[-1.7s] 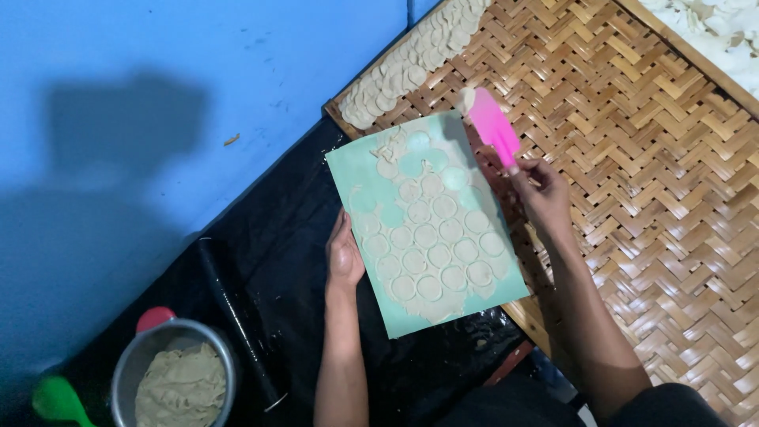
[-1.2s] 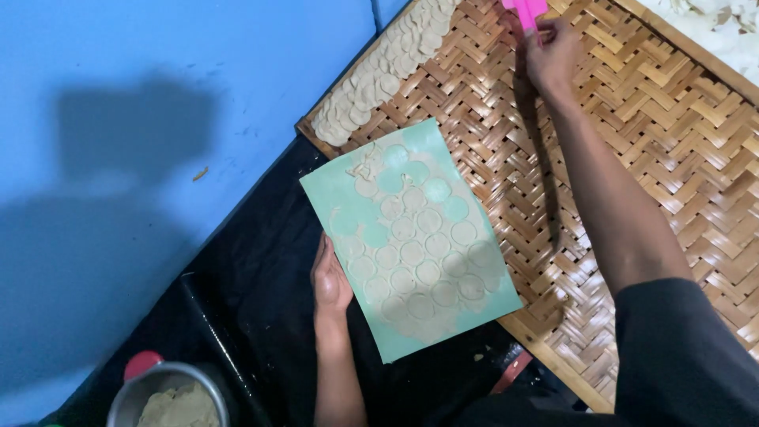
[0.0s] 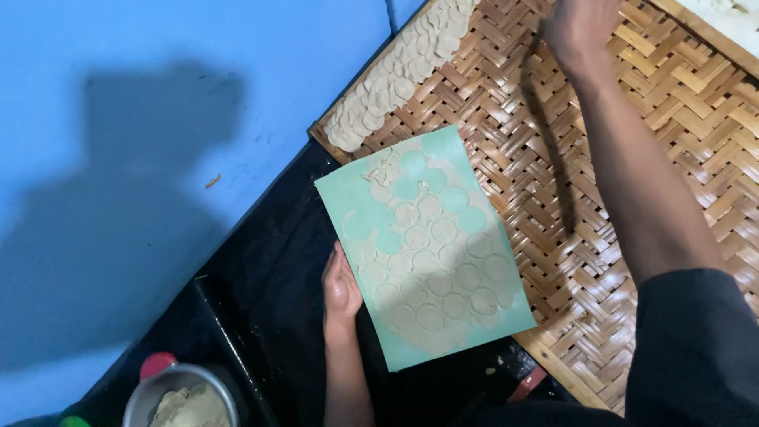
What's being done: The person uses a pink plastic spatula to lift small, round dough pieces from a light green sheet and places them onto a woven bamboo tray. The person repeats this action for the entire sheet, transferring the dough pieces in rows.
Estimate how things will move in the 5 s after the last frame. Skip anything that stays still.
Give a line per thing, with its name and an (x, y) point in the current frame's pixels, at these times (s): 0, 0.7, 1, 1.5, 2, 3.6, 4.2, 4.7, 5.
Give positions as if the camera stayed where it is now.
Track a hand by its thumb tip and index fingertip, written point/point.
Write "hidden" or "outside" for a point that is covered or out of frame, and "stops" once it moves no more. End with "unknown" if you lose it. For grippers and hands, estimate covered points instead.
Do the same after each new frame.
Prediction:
pink plastic spatula: hidden (477, 219) (478, 217) (469, 219) (471, 199) hidden (483, 214) (464, 248) (435, 242)
light green sheet: (426, 248) (423, 251) (424, 250) (423, 251) (425, 251) (429, 255) (416, 261) (409, 262) (408, 262)
round dough piece: (429, 208) (429, 208) (429, 208) (430, 210) (432, 179) hidden hidden hidden hidden
left hand: (335, 243)/(351, 224) (336, 244)/(357, 227) (336, 242)/(359, 226) (336, 243)/(358, 227) (337, 244)/(357, 228) (340, 253)/(354, 234) (332, 267)/(348, 248) (325, 270)/(344, 249) (324, 269)/(343, 248)

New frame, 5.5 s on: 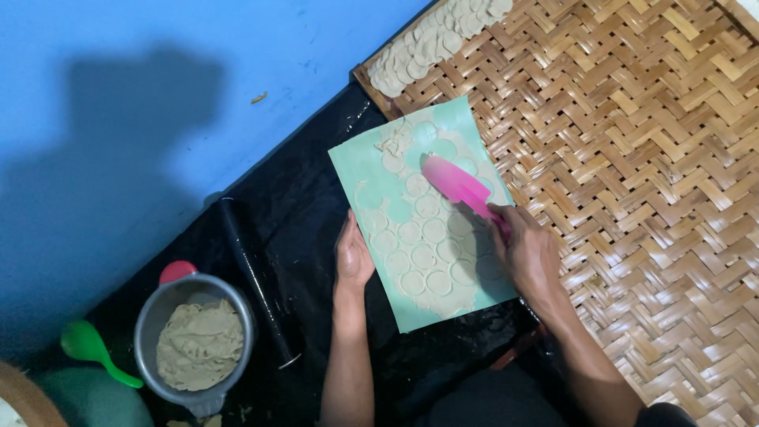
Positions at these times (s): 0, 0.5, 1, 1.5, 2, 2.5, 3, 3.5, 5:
pink plastic spatula: (460, 187) (465, 191) (452, 195) (508, 142) outside outside outside outside (453, 161)
light green sheet: (431, 215) (432, 216) (433, 215) (439, 215) (446, 214) (452, 226) (452, 227) (451, 226) (440, 220)
round dough piece: (416, 185) (416, 185) (414, 179) (478, 110) (522, 11) outside outside outside hidden
right hand: (493, 226)/(492, 208) (500, 225)/(497, 210) (488, 230)/(487, 222) (534, 190)/(529, 183) (592, 21)/(596, 19) outside outside outside (492, 209)/(482, 176)

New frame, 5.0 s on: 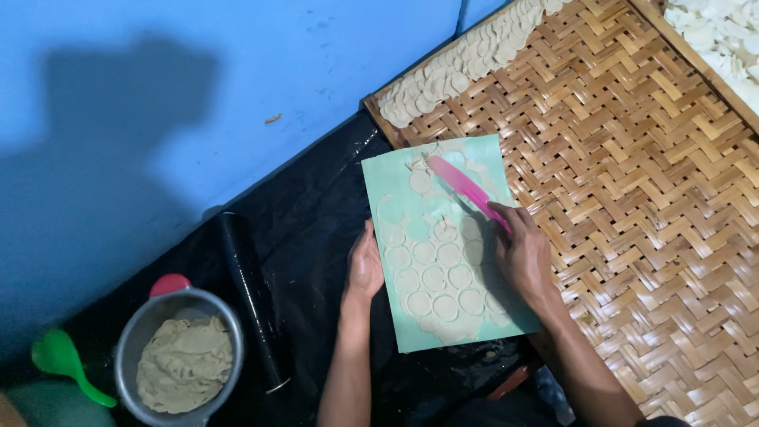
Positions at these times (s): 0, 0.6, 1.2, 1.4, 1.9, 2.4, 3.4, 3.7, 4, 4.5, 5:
pink plastic spatula: (465, 187) (464, 196) (449, 198) (455, 193) (577, 68) outside (504, 191) (512, 239) (512, 250) (494, 250) (551, 133)
round dough piece: (421, 181) (421, 181) (418, 180) (418, 173) (557, 39) outside hidden hidden hidden hidden hidden
round dough piece: (471, 231) (471, 231) (471, 231) (471, 231) (471, 231) (471, 231) (471, 231) (471, 231) (471, 231) (462, 232) (527, 105)
right hand: (500, 235)/(492, 203) (491, 235)/(491, 216) (480, 232)/(481, 220) (484, 229)/(484, 221) (582, 107)/(590, 107) (604, 34)/(612, 37) (532, 226)/(535, 211) (536, 279)/(544, 264) (538, 293)/(545, 278) (523, 289)/(524, 280) (560, 178)/(560, 175)

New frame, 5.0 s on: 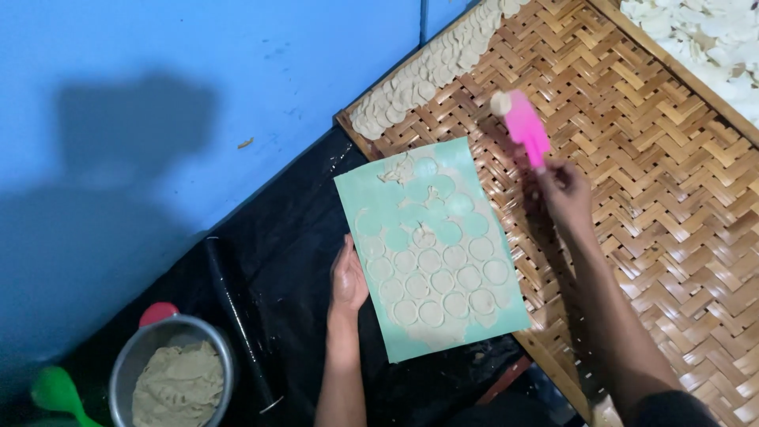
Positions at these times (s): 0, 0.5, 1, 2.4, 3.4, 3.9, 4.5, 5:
pink plastic spatula: (527, 128) (561, 2) (560, 9) (513, 260) (497, 266) (531, 180) (567, 10) (571, 3)
light green sheet: (429, 249) (429, 247) (431, 251) (413, 248) (410, 251) (412, 251) (415, 256) (418, 259)
round dough piece: (482, 248) (482, 248) (482, 248) (482, 248) (461, 248) (503, 152) outside hidden
left hand: (345, 237)/(367, 223) (342, 239)/(362, 224) (342, 241)/(362, 226) (333, 244)/(345, 225) (330, 245)/(348, 227) (331, 244)/(349, 226) (331, 247)/(349, 231) (332, 251)/(349, 237)
right hand: (539, 171)/(539, 167) (562, 33)/(569, 30) (566, 26)/(572, 17) (538, 304)/(546, 290) (535, 304)/(529, 294) (551, 227)/(547, 224) (569, 44)/(576, 45) (574, 28)/(581, 23)

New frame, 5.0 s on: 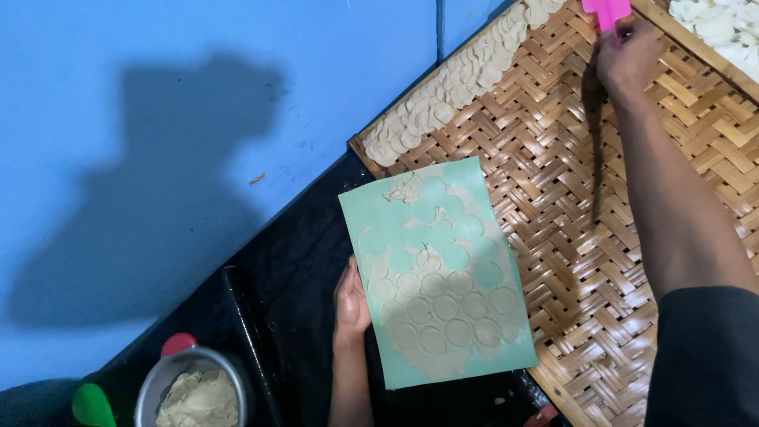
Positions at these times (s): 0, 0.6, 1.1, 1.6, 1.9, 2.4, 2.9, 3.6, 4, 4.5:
pink plastic spatula: (607, 11) (585, 54) (520, 255) (524, 283) (519, 282) (509, 269) (451, 195) (412, 171) (421, 198) (416, 292)
light green sheet: (436, 273) (435, 274) (419, 248) (403, 245) (403, 246) (399, 260) (368, 305) (369, 306) (359, 295) (340, 284)
round dough piece: (503, 300) (503, 300) (503, 300) (503, 300) (503, 300) (470, 256) (420, 179) (371, 171) stops
left hand: (350, 261)/(368, 247) (350, 262)/(367, 242) (346, 255)/(369, 241) (332, 260)/(358, 240) (332, 261)/(360, 240) (328, 280)/(353, 257) (300, 331)/(324, 307) (297, 332)/(324, 306) (286, 324)/(306, 300) (250, 320)/(285, 288)
right hand: (610, 37)/(618, 31) (605, 102)/(608, 87) (548, 303)/(554, 288) (554, 329)/(559, 312) (552, 325)/(555, 310) (544, 319)/(539, 311) (475, 230)/(478, 222) (435, 199)/(439, 189) (450, 236)/(450, 220) (453, 321)/(455, 304)

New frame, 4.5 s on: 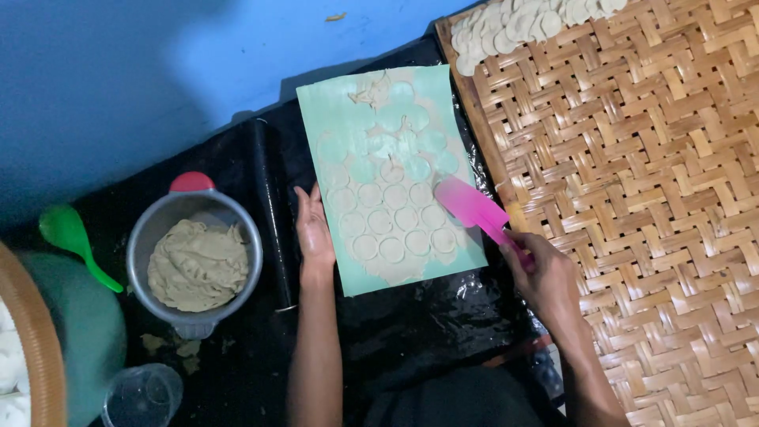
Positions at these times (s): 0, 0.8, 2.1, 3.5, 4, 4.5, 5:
pink plastic spatula: (474, 210) (471, 208) (514, 87) (486, 227) (480, 230) (469, 232) (506, 178)
round dough piece: (421, 195) (421, 195) (488, 55) (483, 62) stops
round dough piece: (433, 217) (433, 217) (433, 217) (433, 217) (433, 217) (438, 221) (480, 152)
right hand: (506, 246)/(511, 231) (499, 244)/(504, 229) (525, 129)/(530, 124) (517, 266)/(519, 247) (510, 267)/(511, 251) (499, 269)/(499, 256) (520, 223)/(522, 214)

